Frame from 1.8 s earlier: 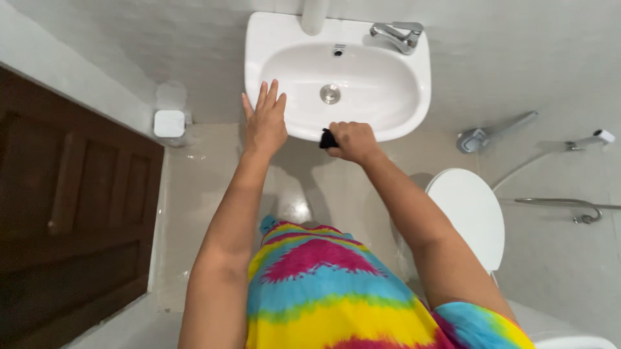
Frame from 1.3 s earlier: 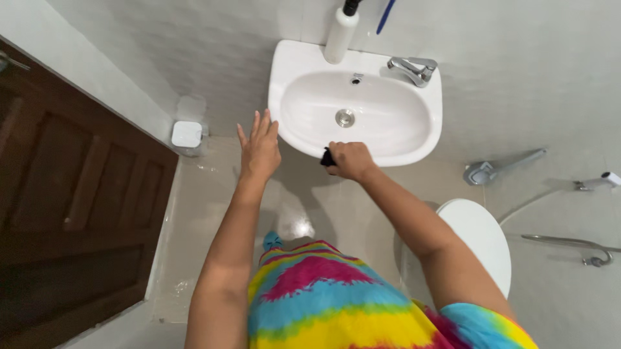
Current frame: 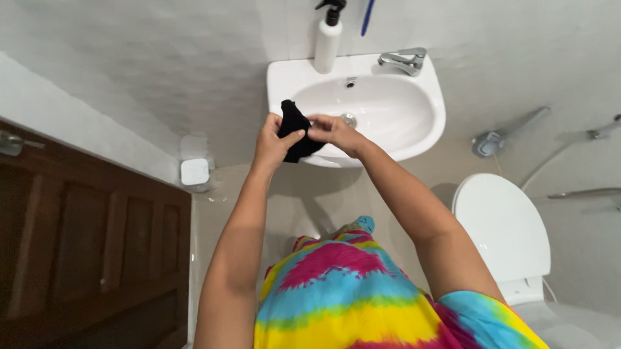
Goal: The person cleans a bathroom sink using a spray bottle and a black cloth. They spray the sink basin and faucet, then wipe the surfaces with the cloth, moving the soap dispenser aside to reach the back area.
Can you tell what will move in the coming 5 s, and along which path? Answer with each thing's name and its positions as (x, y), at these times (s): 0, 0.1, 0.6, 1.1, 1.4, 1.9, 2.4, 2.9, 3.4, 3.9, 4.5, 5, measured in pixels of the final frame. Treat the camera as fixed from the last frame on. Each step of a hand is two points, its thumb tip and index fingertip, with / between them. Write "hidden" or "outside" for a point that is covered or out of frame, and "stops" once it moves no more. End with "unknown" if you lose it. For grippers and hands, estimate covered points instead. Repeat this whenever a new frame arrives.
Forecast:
black cloth: (298, 133) (300, 134) (303, 132) (292, 110) (292, 104) (286, 117) (303, 98) (363, 97) (306, 95) (292, 105) (354, 99) (303, 94)
white spray bottle with black trigger: (328, 42) (328, 42) (328, 42) (328, 42) (326, 41) (366, 67) (416, 71) (462, 70) (429, 69) (405, 85) (432, 86) (410, 88)
left hand: (303, 128)/(286, 126) (300, 126)/(278, 121) (312, 136)/(278, 115) (294, 120)/(257, 84) (298, 118)/(265, 72) (285, 125)/(256, 96) (300, 101)/(309, 74) (359, 102)/(376, 82) (300, 103)/(317, 75) (285, 120)/(299, 86) (353, 100)/(373, 84) (298, 105)/(311, 74)
right hand: (312, 132)/(306, 128) (309, 142)/(303, 138) (326, 131)/(326, 126) (338, 105)/(350, 88) (305, 69)/(338, 42) (348, 76)/(372, 62) (398, 77)/(422, 64) (444, 79)/(466, 70) (412, 72)/(437, 57) (407, 72)/(410, 66) (431, 76)/(436, 71) (415, 69)/(415, 64)

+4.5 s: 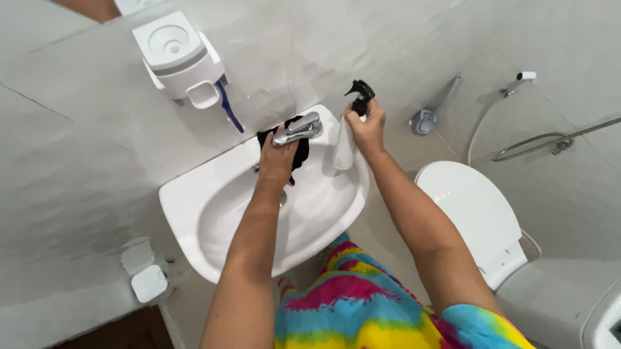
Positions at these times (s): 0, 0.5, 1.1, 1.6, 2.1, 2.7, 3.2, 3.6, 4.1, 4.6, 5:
black cloth: (288, 148) (236, 166) (227, 189) (231, 188) (233, 198) (226, 181) (287, 144) (272, 155) (231, 185) (284, 147) (291, 145)
white spray bottle with black trigger: (349, 133) (328, 145) (295, 181) (276, 186) (256, 195) (299, 174) (315, 168) (314, 167) (296, 175) (332, 144) (336, 143)
left hand: (288, 150)/(300, 128) (236, 177)/(235, 144) (240, 204)/(197, 178) (238, 198)/(193, 172) (236, 205)/(196, 194) (226, 197)/(215, 161) (287, 153)/(300, 132) (269, 160)/(274, 135) (235, 198)/(214, 166) (281, 156)/(290, 134) (289, 149)/(294, 134)
right hand: (349, 110)/(351, 103) (330, 111)/(329, 105) (283, 157)/(280, 141) (262, 169)/(259, 154) (243, 175)/(240, 162) (288, 160)/(290, 149) (310, 148)/(311, 139) (315, 142)/(314, 132) (293, 146)/(291, 135) (327, 124)/(328, 114) (334, 123)/(335, 113)

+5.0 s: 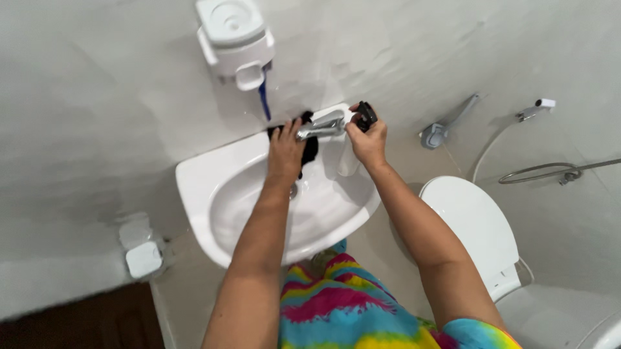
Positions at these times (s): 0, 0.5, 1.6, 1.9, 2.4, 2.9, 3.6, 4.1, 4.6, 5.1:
black cloth: (301, 142) (238, 182) (234, 178) (237, 179) (237, 181) (231, 184) (276, 153) (309, 149) (237, 173) (293, 150)
white spray bottle with black trigger: (353, 145) (316, 166) (310, 161) (311, 160) (314, 159) (314, 161) (356, 148) (364, 137) (344, 153) (363, 168)
left hand: (299, 146)/(305, 131) (239, 196)/(214, 163) (241, 189)/(202, 160) (242, 187)/(199, 174) (248, 188)/(200, 153) (233, 193)/(193, 175) (274, 161)/(283, 137) (304, 151)/(315, 131) (233, 182)/(236, 152) (290, 155)/(302, 133)
right hand: (348, 123)/(351, 113) (308, 144)/(306, 131) (299, 143)/(297, 131) (303, 142)/(301, 129) (302, 142)/(301, 131) (305, 142)/(304, 128) (351, 126)/(354, 114) (364, 115)/(365, 101) (341, 131)/(342, 119) (358, 137)/(360, 126)

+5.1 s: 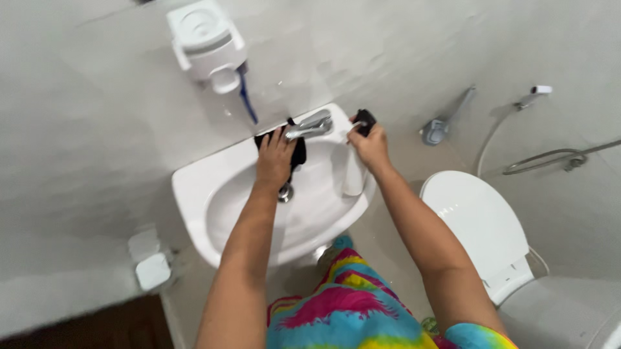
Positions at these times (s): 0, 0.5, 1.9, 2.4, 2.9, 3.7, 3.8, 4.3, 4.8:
black cloth: (287, 148) (291, 145) (305, 143) (297, 147) (300, 149) (306, 144) (308, 141) (302, 136) (287, 137)
white spray bottle with black trigger: (356, 163) (349, 167) (346, 158) (346, 157) (349, 156) (351, 153) (348, 152) (344, 149) (334, 147)
left hand: (285, 153)/(296, 131) (286, 147)/(293, 126) (307, 133)/(298, 126) (298, 139)/(295, 128) (298, 141)/(295, 129) (307, 150)/(312, 135) (310, 144)/(313, 128) (299, 140)/(302, 124) (273, 148)/(276, 136)
right hand: (350, 133)/(352, 122) (335, 138)/(334, 129) (338, 131)/(338, 125) (341, 130)/(340, 123) (345, 129)/(343, 121) (346, 126)/(346, 118) (344, 125)/(344, 118) (340, 124)/(339, 114) (327, 122)/(327, 114)

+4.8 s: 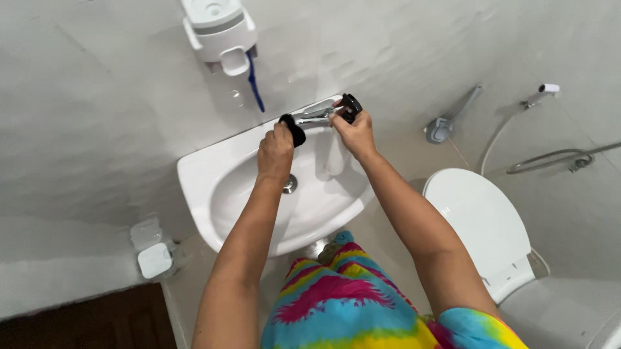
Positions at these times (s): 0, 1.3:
black cloth: (293, 131) (252, 170)
white spray bottle with black trigger: (340, 142) (259, 114)
left hand: (278, 142)/(282, 130) (249, 178)/(241, 172)
right hand: (334, 117)/(334, 109) (245, 131)/(270, 96)

